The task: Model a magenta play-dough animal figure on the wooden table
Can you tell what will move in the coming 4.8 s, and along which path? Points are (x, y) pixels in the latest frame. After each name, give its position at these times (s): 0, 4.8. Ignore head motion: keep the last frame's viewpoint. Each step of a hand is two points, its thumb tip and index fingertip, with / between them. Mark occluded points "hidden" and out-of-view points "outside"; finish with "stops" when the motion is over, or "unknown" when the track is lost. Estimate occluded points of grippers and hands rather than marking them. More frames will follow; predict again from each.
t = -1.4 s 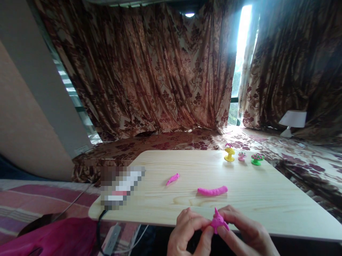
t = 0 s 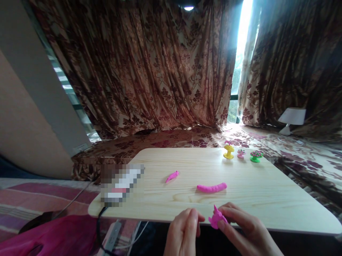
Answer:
pointed magenta play-dough lump: (217, 219) (208, 212)
left hand: (201, 214)/(206, 226) (205, 216)/(208, 213)
right hand: (218, 221)/(211, 224) (216, 221)/(211, 210)

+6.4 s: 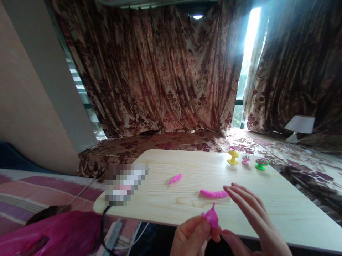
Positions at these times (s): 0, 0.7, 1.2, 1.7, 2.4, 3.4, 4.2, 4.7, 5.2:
pointed magenta play-dough lump: hidden (219, 215) (220, 219) (219, 220) (217, 220) (203, 208) (198, 185) (194, 185) (198, 187)
right hand: (226, 223)/(223, 197) (226, 223)/(218, 211) (229, 227)/(222, 217) (227, 226)/(219, 217) (226, 227)/(220, 217) (217, 210)/(210, 200) (207, 195)/(203, 192) stops

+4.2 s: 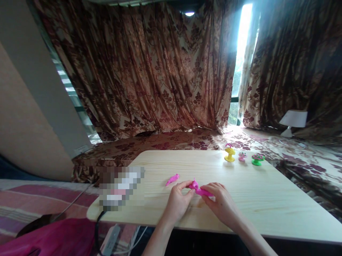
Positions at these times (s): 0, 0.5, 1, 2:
left hand: (195, 189)/(197, 182) (192, 188)/(193, 183) (192, 190)/(196, 184) (193, 195)/(197, 190)

